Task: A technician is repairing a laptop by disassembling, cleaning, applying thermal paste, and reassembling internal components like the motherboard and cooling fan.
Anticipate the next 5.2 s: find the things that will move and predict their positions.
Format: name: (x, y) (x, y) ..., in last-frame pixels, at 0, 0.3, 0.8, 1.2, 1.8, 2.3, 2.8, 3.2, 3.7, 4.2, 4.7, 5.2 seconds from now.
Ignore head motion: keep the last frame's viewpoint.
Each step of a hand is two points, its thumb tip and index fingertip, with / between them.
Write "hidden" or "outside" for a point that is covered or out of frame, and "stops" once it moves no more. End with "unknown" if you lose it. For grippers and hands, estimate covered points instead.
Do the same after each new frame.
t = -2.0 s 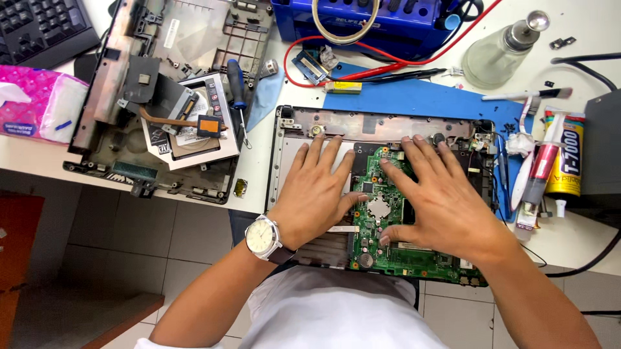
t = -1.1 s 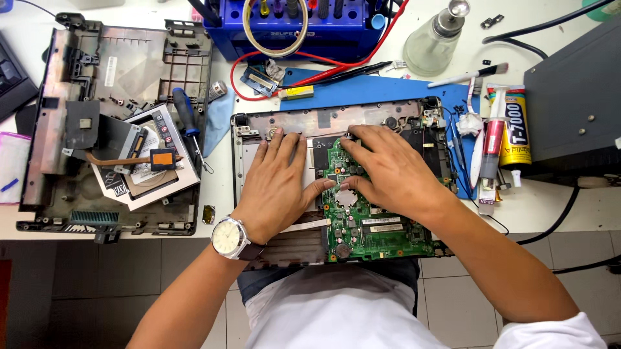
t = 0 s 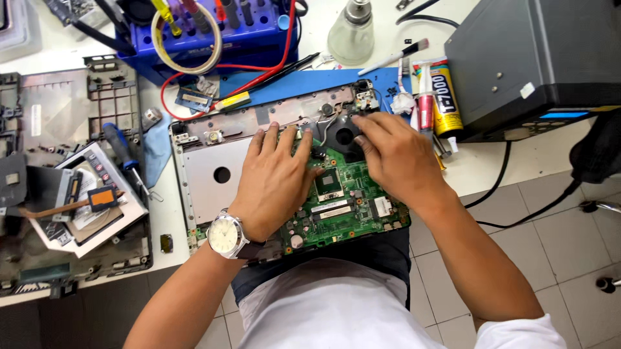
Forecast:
red thermal paste syringe: (425, 109) (425, 109) (423, 107) (424, 96) (371, 111) (367, 120) (375, 132) (368, 143) (365, 150) stops
left hand: (320, 171)/(310, 133) (363, 165)/(368, 134) (377, 163)/(386, 137) (376, 160)/(378, 149) (326, 167)/(318, 171) (321, 173)/(309, 180) (309, 176)/(299, 184) (303, 181)/(301, 182) (299, 186)/(298, 190) stops
right hand: (359, 141)/(355, 123) (386, 147)/(383, 135) (418, 134)/(431, 113) (413, 129)/(428, 96) (365, 129)/(380, 102) (339, 135)/(433, 70) (375, 125)/(405, 70) (426, 107)/(360, 139) (407, 113)/(359, 156) (401, 118)/(358, 158) (404, 122)/(358, 158) (407, 124)/(360, 158)

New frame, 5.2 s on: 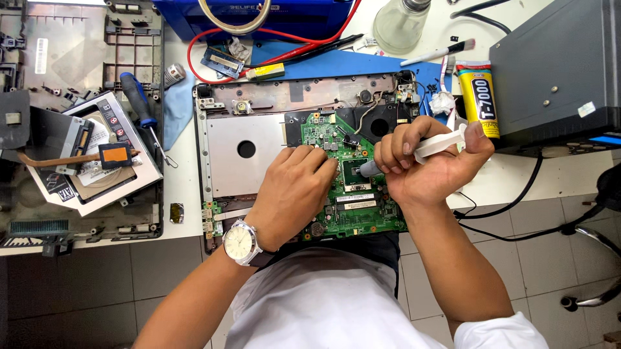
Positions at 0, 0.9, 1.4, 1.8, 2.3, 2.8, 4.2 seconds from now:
red thermal paste syringe: (417, 151) (403, 158) (428, 133) (446, 137) (442, 135) (444, 140) (473, 99)
left hand: (322, 175)/(325, 177) (328, 172)/(328, 172) (334, 168)/(327, 173) (352, 173)/(355, 160) (359, 173)/(358, 161) (358, 175)/(359, 172) (413, 214)/(421, 175)
right hand: (475, 126)/(412, 154) (458, 132)/(392, 161) (518, 89)/(426, 126) (544, 99)/(465, 113) (536, 96)/(458, 114) (527, 104)/(442, 127) (443, 132)/(465, 100)

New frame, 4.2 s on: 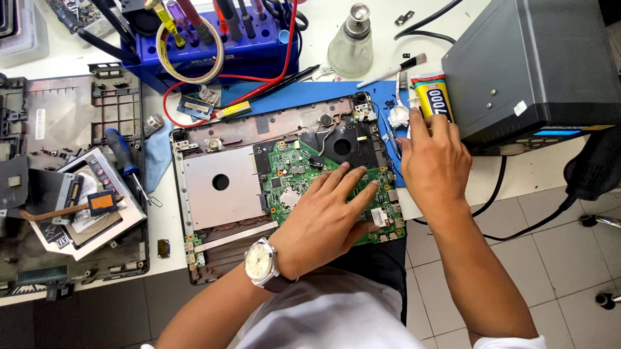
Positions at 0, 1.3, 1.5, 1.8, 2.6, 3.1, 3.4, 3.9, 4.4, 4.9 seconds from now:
red thermal paste syringe: (415, 109) (418, 149) stops
heatsink with copper heat pipe: (41, 216) (41, 216) (41, 216) (39, 217) (165, 185) (189, 189) (179, 178) stops
gray SSD: (54, 194) (54, 194) (54, 194) (54, 194) (54, 194) (54, 194) (54, 194) (54, 194) (44, 190) (41, 153)
hard drive in silver caddy: (89, 206) (89, 206) (89, 206) (89, 206) (89, 206) (89, 206) (89, 206) (89, 206) (70, 207) (64, 167)
left hand: (374, 224)/(376, 186) (196, 267)/(192, 267) (173, 277)/(165, 272) (148, 292)/(142, 282) (183, 269)/(178, 277) (205, 250)/(199, 241) (175, 261)/(167, 261) (133, 293)/(128, 287) (131, 286)/(124, 281) (127, 261)/(113, 254)
right hand: (401, 141)/(414, 110) (193, 218)/(201, 216) (156, 218)/(162, 209) (107, 221)/(96, 184) (213, 205)/(219, 184) (227, 208)/(242, 185) (143, 225)/(138, 190) (133, 240)/(62, 198) (100, 215)/(23, 215) (102, 173)/(60, 165)

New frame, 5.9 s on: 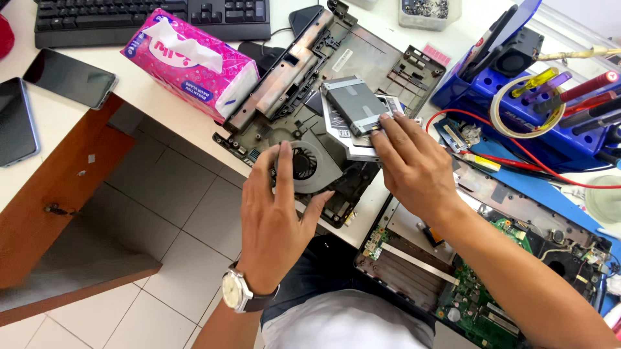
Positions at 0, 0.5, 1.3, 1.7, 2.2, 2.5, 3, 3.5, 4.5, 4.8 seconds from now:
gray SSD: (356, 105) (336, 123) (339, 128) stops
hard drive in silver caddy: (361, 131) (348, 134) (347, 147) stops
silver laptop cooling fan: (303, 164) (333, 181) (569, 252) outside outside outside outside outside (608, 254) (604, 243)
left hand: (329, 190)/(288, 144) (353, 204)/(311, 156) (536, 284)/(568, 200) (582, 283)/(605, 251) (619, 297)/(605, 294) (609, 280)/(610, 267) outside (596, 293)/outside (556, 271)/outside (552, 261)/outside
right hand: (380, 147)/(375, 135) (363, 188)/(354, 159) (556, 273)/(560, 247) (614, 292)/(616, 272) outside outside outside outside (586, 291)/(593, 281) (583, 287)/(605, 291)

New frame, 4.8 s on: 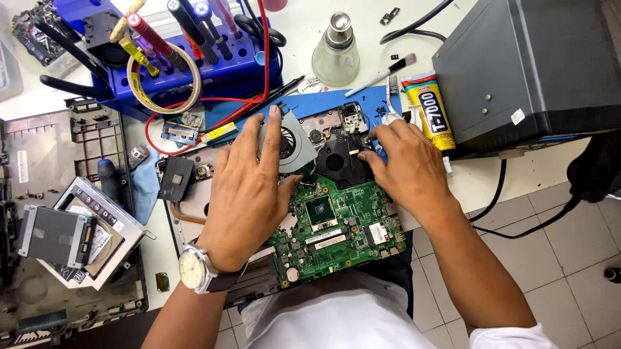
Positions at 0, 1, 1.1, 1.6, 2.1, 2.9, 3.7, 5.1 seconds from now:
silver laptop cooling fan: (287, 143) (337, 165) (341, 170) (328, 157) (312, 147) (311, 151) (280, 140) (260, 176)
thin black wire: hidden (373, 127) (373, 126) (374, 129) (374, 132) (370, 134) (371, 139) (314, 122)
left hand: (295, 176)/(277, 111) (344, 197)/(333, 128) (349, 205)/(340, 133) (331, 191)/(326, 121) (314, 183)/(307, 111) (316, 186)/(304, 114) (297, 170)/(260, 104) (278, 209)/(245, 140)
right hand: (361, 154)/(376, 142) (376, 145)/(376, 143) (377, 144)/(375, 140) (379, 141)/(375, 134) (379, 146)/(375, 139) (373, 143)/(376, 140) (375, 142)/(373, 136) (319, 125)/(306, 120)

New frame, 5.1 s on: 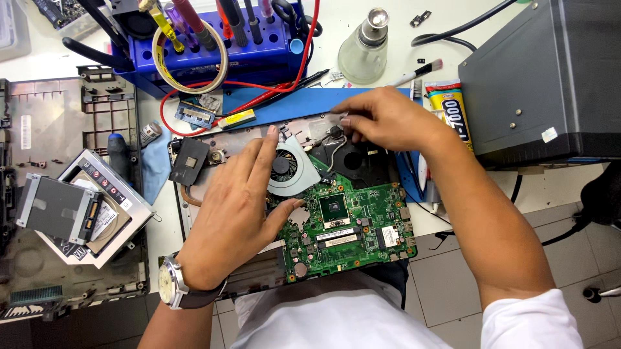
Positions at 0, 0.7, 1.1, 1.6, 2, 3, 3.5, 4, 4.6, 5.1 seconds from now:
silver laptop cooling fan: (285, 167) (310, 169) (379, 194) (366, 166) (346, 161) (347, 162) (342, 160) (344, 167) (345, 166) (353, 160)
thin black wire: (340, 117) (408, 165) (417, 184) (412, 171) (445, 218) hidden hidden hidden hidden hidden
left hand: (298, 202)/(276, 129) (320, 205)/(303, 131) (387, 230)/(374, 158) (369, 198)/(363, 147) (351, 195)/(343, 138) (351, 195)/(343, 134) (344, 193)/(333, 127) (347, 201)/(339, 134) (348, 200)/(338, 130) (355, 197)/(343, 120)
right hand: (345, 121)/(330, 114) (387, 133)/(373, 121) (400, 134)/(386, 118) (402, 148)/(400, 133) (378, 162)/(385, 145) (370, 165)/(379, 157) (364, 167)/(374, 156) (366, 160)/(373, 159) (366, 159)/(372, 137) (371, 153)/(372, 149)

